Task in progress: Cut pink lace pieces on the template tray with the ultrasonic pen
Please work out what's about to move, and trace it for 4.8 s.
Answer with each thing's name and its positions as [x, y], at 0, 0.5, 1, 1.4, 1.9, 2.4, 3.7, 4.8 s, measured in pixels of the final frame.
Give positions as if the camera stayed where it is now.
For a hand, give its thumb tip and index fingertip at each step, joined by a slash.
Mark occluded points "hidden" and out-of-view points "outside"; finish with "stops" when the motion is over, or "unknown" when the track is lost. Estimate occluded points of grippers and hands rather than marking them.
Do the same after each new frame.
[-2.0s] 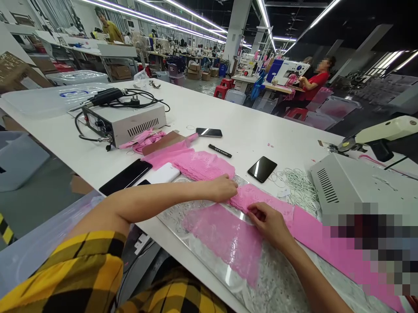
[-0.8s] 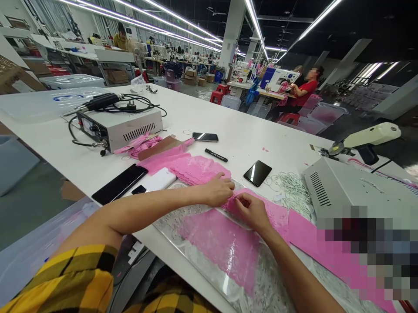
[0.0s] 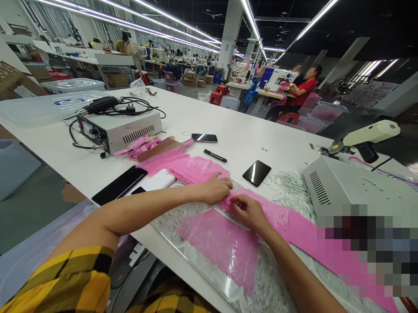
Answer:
pink lace piece: [261, 207] [256, 206] [281, 208] [324, 245] outside [310, 305] [321, 308] [321, 308]
plain pink fabric piece: [323, 250] [323, 250] [323, 250] [323, 250] [323, 250] [323, 250] [371, 260] [379, 268]
left hand: [222, 195]/[220, 201] [236, 195]/[238, 193] [285, 224]/[267, 215] [289, 244]/[287, 239] [265, 261]/[262, 263] [256, 238]/[256, 242] [316, 253]/[311, 241] [316, 249]/[314, 251]
right hand: [232, 203]/[230, 204] [239, 195]/[239, 201] [291, 195]/[286, 198] [417, 311]/[400, 309] outside [342, 279]/[334, 277] [333, 253]/[330, 262] [368, 294]/[355, 286]

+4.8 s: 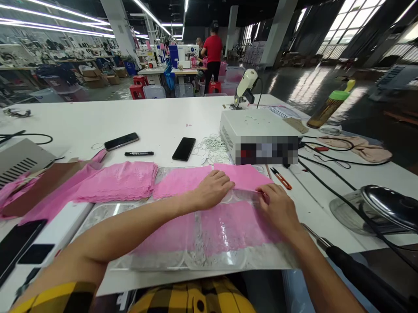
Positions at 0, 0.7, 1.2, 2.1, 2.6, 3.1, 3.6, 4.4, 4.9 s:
plain pink fabric piece: [244, 179] [239, 221] [236, 218] [164, 235] [176, 230] [169, 232] [165, 234] [158, 217] [158, 217]
plain pink fabric piece: hidden hidden hidden [182, 234] [182, 234] [182, 234] [182, 234] [234, 220] [242, 218]
left hand: [227, 188]/[229, 190] [223, 242]/[223, 249] [223, 237]/[226, 243] [158, 210]/[163, 220] [154, 224]/[161, 220] [142, 224]/[151, 218] [124, 249]/[132, 257] [216, 245]/[227, 228] [211, 250]/[228, 235]
right hand: [259, 195]/[255, 194] [272, 236]/[262, 230] [252, 234]/[246, 230] [166, 223]/[155, 223] [201, 210]/[202, 212] [190, 208]/[192, 212] [186, 231]/[184, 230] [275, 221]/[272, 218] [287, 229]/[284, 226]

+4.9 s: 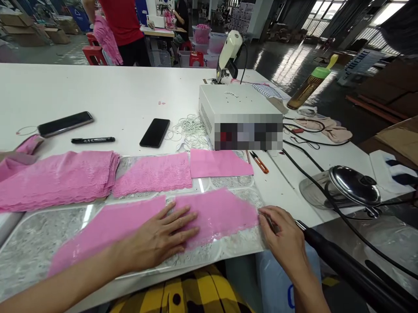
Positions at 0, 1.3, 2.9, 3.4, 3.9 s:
black ultrasonic pen: [346, 265] [346, 265] [378, 287] [370, 268] [360, 262]
left hand: [184, 247]/[202, 229] [180, 247]/[199, 234] [221, 231]/[234, 220] stops
right hand: [261, 215]/[258, 211] [260, 215]/[260, 221] [310, 245]/[336, 230] [361, 273]/[364, 257] [348, 265]/[348, 248]

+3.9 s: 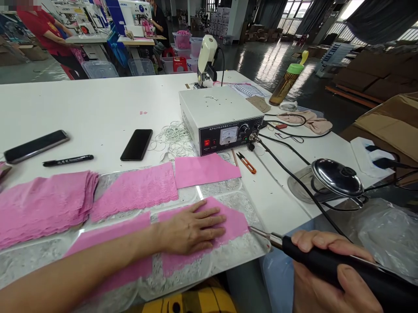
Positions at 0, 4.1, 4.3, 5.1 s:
black ultrasonic pen: [343, 270] hidden outside outside
left hand: [213, 247]/[224, 232] [125, 303]/[145, 267] stops

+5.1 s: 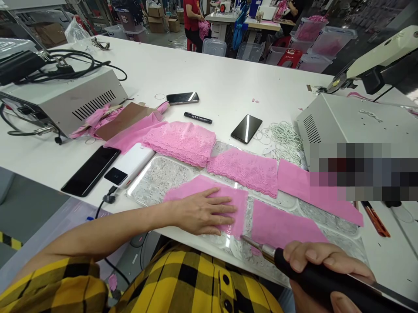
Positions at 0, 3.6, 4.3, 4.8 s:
black ultrasonic pen: [336, 283] [204, 203] [181, 199] [191, 191]
left hand: [220, 236]/[234, 225] [155, 197]/[174, 197] stops
right hand: [334, 286]/[329, 269] [205, 201]/[203, 189] [177, 196]/[180, 190] [187, 189]/[189, 181]

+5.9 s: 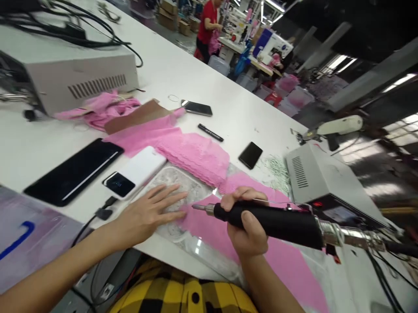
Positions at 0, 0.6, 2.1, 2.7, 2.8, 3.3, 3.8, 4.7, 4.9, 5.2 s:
black ultrasonic pen: [274, 223] [298, 230] [247, 220] [298, 214] [302, 216] [294, 215] [295, 213] [361, 254] [366, 258] [363, 257]
left hand: [156, 212]/[187, 214] [168, 233]/[190, 230] [167, 246]/[188, 242] [184, 238]/[202, 232] [198, 235]/[214, 227] [221, 244]/[230, 224] [222, 247]/[229, 223] [244, 257]/[248, 234] [246, 258]/[251, 235] [245, 259]/[252, 237]
right hand: [250, 209]/[247, 203] [291, 225]/[289, 213] [231, 208]/[232, 204] [279, 202]/[282, 197] [282, 203]/[285, 198] [270, 201]/[271, 195] [274, 200]/[276, 195] [334, 238]/[334, 227] [337, 241]/[337, 230] [331, 238]/[334, 228]

